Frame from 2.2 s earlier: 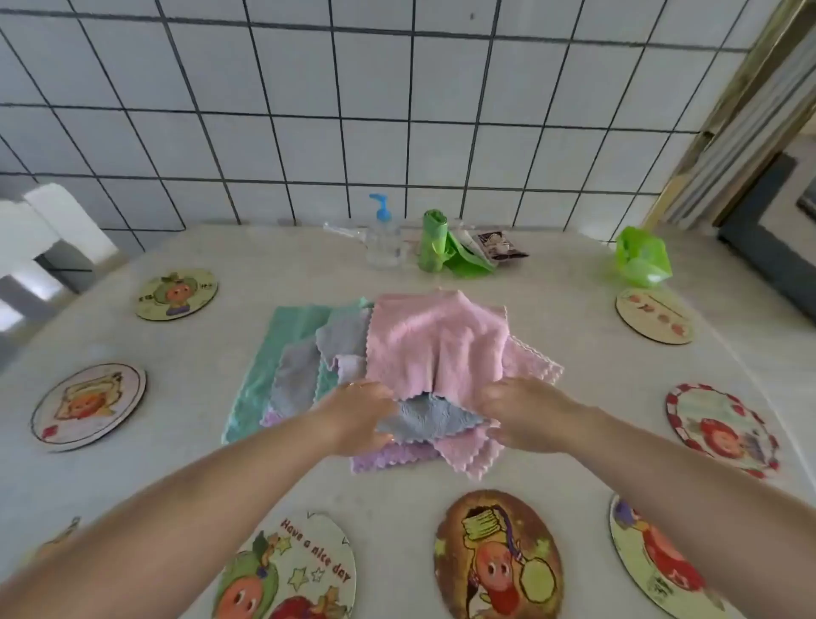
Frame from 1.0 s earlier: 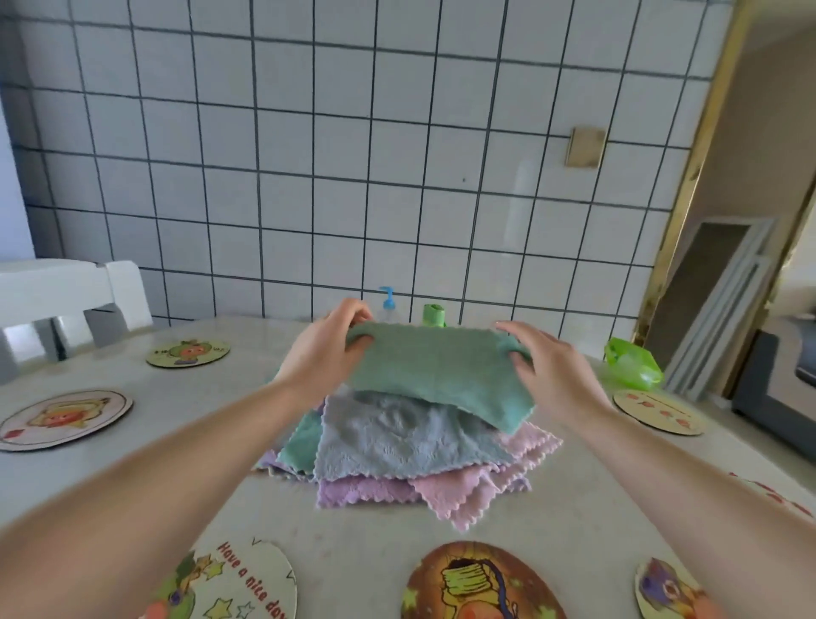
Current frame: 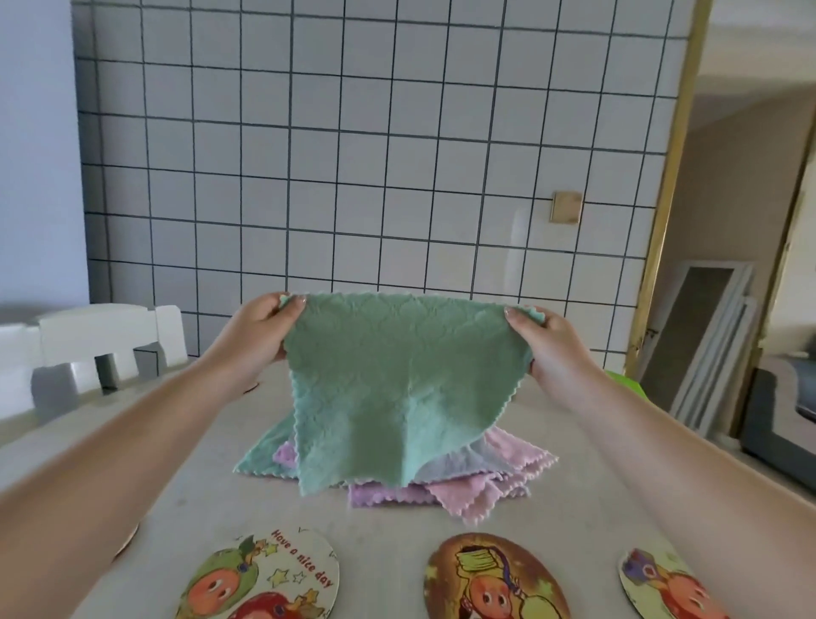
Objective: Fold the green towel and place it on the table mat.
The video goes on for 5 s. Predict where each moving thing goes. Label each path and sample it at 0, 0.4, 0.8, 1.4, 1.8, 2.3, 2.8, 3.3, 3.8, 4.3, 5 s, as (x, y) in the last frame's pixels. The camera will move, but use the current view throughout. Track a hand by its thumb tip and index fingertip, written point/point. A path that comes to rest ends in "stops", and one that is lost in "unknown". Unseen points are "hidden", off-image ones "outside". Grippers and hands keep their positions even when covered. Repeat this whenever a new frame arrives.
green towel with pink back: (402, 380) (411, 554) outside (404, 601) (404, 598) (401, 577) (403, 595) (398, 596) (402, 597) (432, 595) (404, 618)
left hand: (304, 295)/(315, 311) (297, 491)/(312, 497) (294, 585)/(293, 602) (311, 536)/(301, 538) (314, 532)/(306, 525) outside/(402, 596) outside/(347, 551) outside outside (360, 586)/(372, 584) (366, 575)/(359, 500)
right hand: (502, 309)/(498, 317) (521, 508)/(510, 527) (515, 579)/(514, 601) (481, 525)/(482, 543) (480, 528)/(479, 532) (396, 613)/(389, 549) (466, 608)/(462, 554) (403, 530)/(393, 527) (391, 541)/(395, 537) (435, 521)/(406, 502) (436, 566)/(432, 503)

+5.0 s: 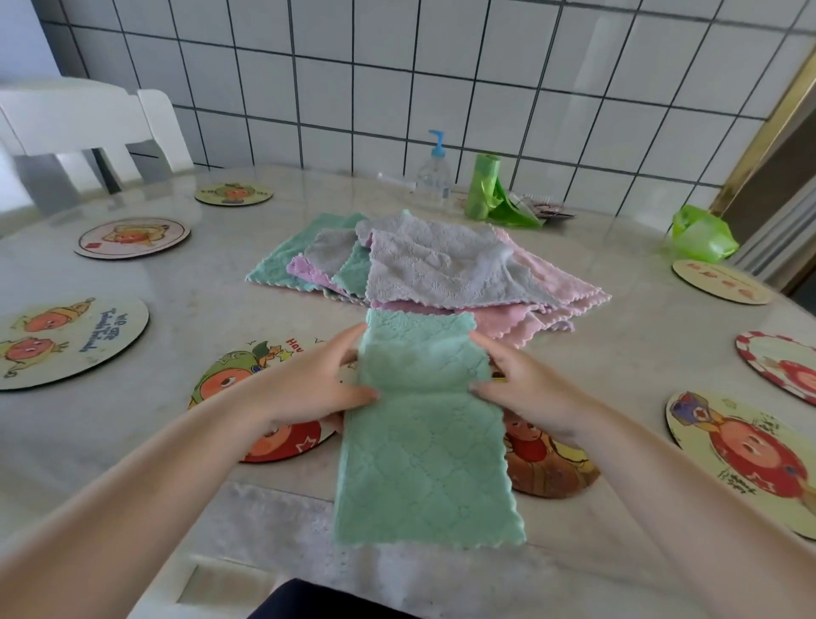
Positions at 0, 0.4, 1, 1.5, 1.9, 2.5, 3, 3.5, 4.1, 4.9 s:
green towel with pink back: (425, 428) (426, 427) (427, 453) (427, 419) (424, 389) (427, 374) (438, 384) (421, 382) (417, 379) (391, 301)
left hand: (385, 388)/(380, 316) (339, 430)/(379, 409) (357, 530)/(404, 469) (376, 439)/(395, 394) (373, 365)/(378, 313) (392, 357)/(396, 317) (412, 355)/(422, 313) (394, 378)/(389, 331) (359, 365)/(378, 343) (339, 300)/(358, 250)
right hand: (462, 387)/(464, 327) (519, 434)/(480, 395) (522, 528)/(452, 465) (479, 439)/(471, 463) (455, 357)/(473, 378) (457, 340)/(482, 357) (461, 331)/(473, 296) (433, 382)/(449, 336) (453, 384)/(458, 342) (442, 293)/(440, 288)

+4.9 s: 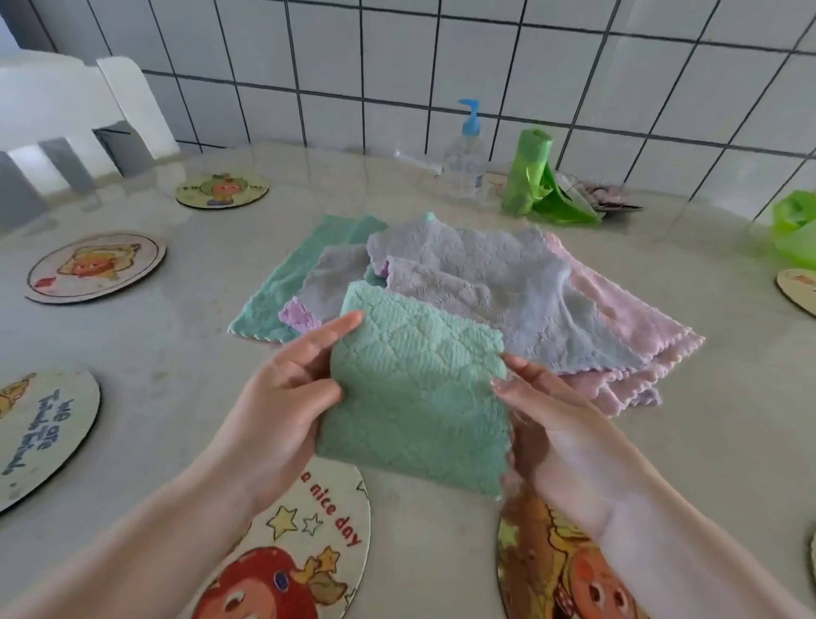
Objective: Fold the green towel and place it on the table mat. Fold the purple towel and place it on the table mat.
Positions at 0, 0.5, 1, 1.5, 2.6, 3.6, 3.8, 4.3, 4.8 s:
green towel with pink back: (416, 387) (313, 250) (171, 188) (207, 174) (221, 176) (223, 184) stops
purple towel with grey back: (500, 287) (500, 287) (500, 287) (500, 287) (500, 287) (500, 287) (500, 287) (469, 298) (521, 269)
left hand: (343, 392)/(368, 324) (224, 259)/(240, 186) (115, 180)/(133, 136) (166, 169)/(185, 149) (202, 177)/(213, 172) (391, 302)/(409, 292) (426, 347)/(439, 340) (439, 348)/(449, 350) (400, 252)/(415, 240)
right hand: (490, 391)/(483, 365) (382, 229)/(377, 159) (214, 192)/(206, 152) (228, 188)/(236, 155) (221, 178)/(242, 170) (500, 320)/(480, 292) (544, 359)/(520, 330) (557, 370)/(542, 356) (789, 265)/(738, 253)

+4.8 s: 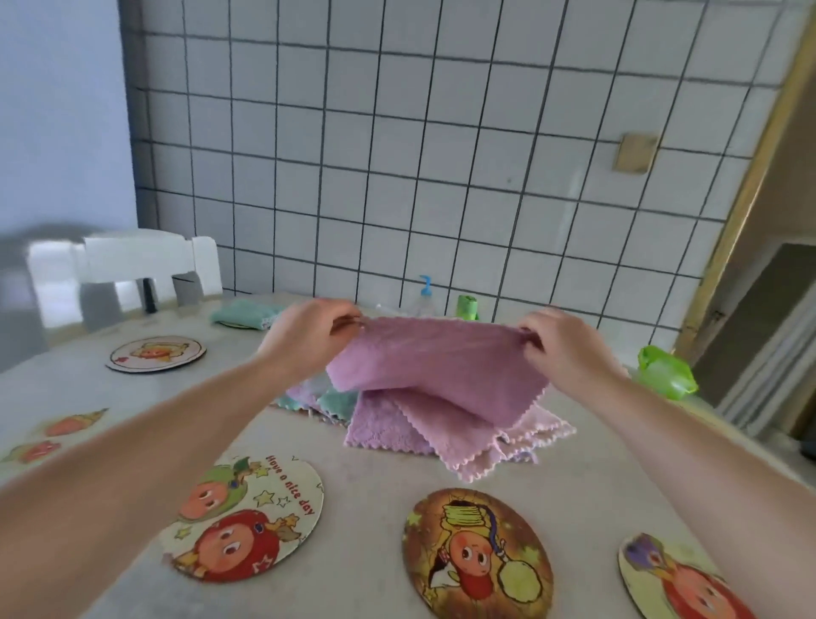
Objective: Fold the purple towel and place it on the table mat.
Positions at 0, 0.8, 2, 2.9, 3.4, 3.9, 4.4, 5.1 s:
purple towel with grey back: (440, 364) (400, 372) (391, 546) (387, 541) (383, 534) (386, 534) (384, 530) (375, 531)
left hand: (358, 324)/(366, 322) (287, 258)/(291, 246) (260, 497)/(252, 512) (287, 464)/(279, 468) (261, 476)/(290, 466) (320, 474)/(336, 437) (366, 527)/(369, 468) (370, 585)/(379, 582)
right hand: (529, 341)/(511, 337) (507, 258)/(505, 272) (503, 502)/(511, 525) (473, 474)/(481, 482) (476, 503)/(458, 471) (441, 491)/(436, 447) (394, 520)/(406, 469) (383, 465)/(374, 463)

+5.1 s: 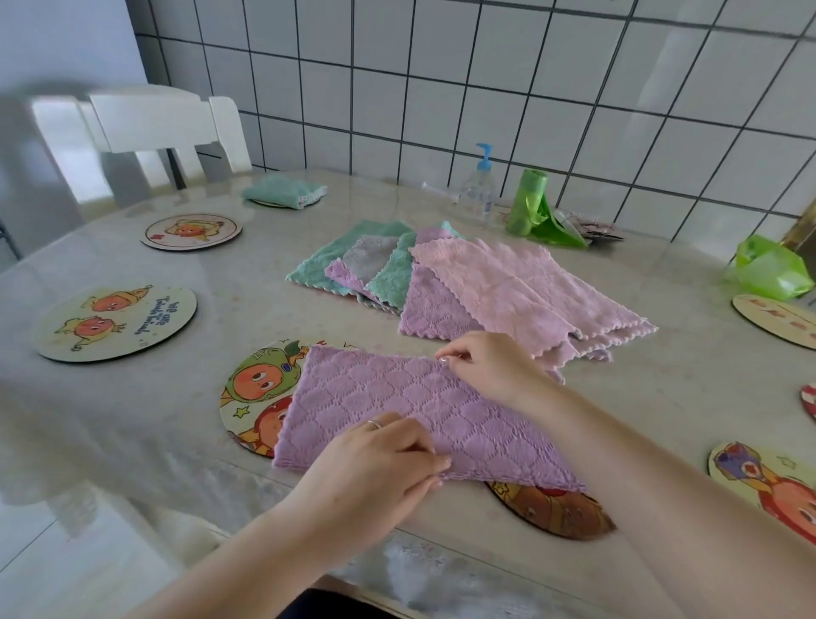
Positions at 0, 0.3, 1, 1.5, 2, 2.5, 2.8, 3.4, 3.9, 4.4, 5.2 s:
purple towel with grey back: (427, 415) (430, 414) (469, 414) (449, 402) (441, 428) (433, 463) (432, 464) (431, 474) (435, 401) (433, 403) (427, 407)
left hand: (440, 477)/(447, 473) (439, 469)/(443, 483) (392, 404)/(403, 417) (400, 369)/(402, 304) (383, 414)/(398, 374) (344, 464)/(396, 452) (320, 512)/(372, 468) (368, 536)/(402, 509) (395, 352)/(404, 347) (400, 374)/(398, 339) (422, 407)/(414, 353)
right hand: (444, 357)/(432, 354) (428, 372)/(431, 363) (489, 338)/(470, 335) (502, 352)/(479, 301) (498, 412)/(486, 369) (517, 478)/(479, 460) (521, 536)/(473, 479) (507, 536)/(481, 547) (487, 366)/(481, 353) (467, 390)/(465, 354) (432, 407)/(445, 359)

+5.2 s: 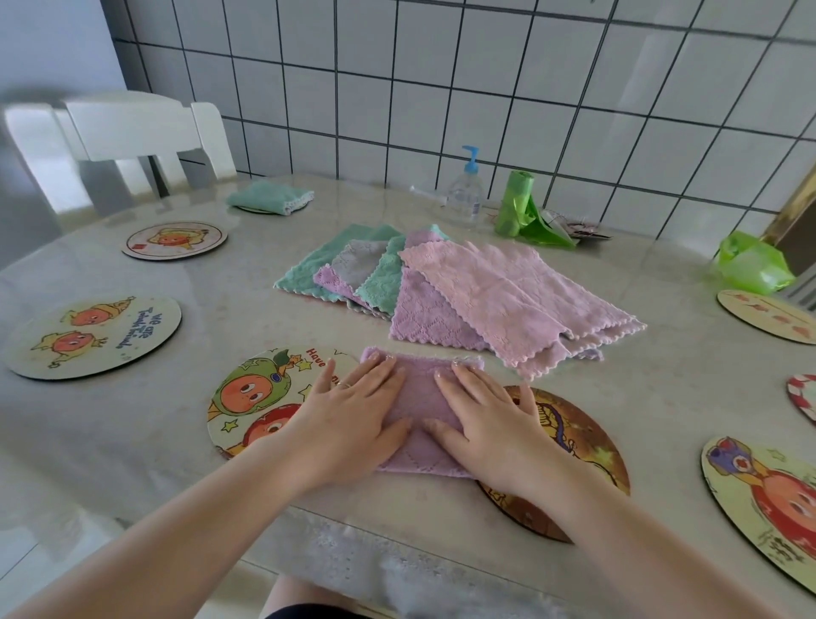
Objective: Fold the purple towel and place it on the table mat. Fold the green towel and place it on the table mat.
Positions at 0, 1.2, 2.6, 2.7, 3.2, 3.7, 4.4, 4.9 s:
purple towel with grey back: (421, 413) (418, 382) (177, 241) stops
left hand: (415, 414)/(405, 359) (364, 376)/(380, 329) (123, 229)/(159, 208) (125, 230)/(158, 206) (169, 230)/(177, 226) (180, 195)/(196, 211) (424, 261)/(435, 260) (439, 279)/(453, 285)
right hand: (425, 414)/(437, 364) (456, 393)/(469, 329) (186, 246)/(205, 228) (183, 248)/(204, 230) (179, 248)/(210, 248) (215, 206)/(216, 202) (468, 292)/(462, 277) (488, 307)/(479, 309)

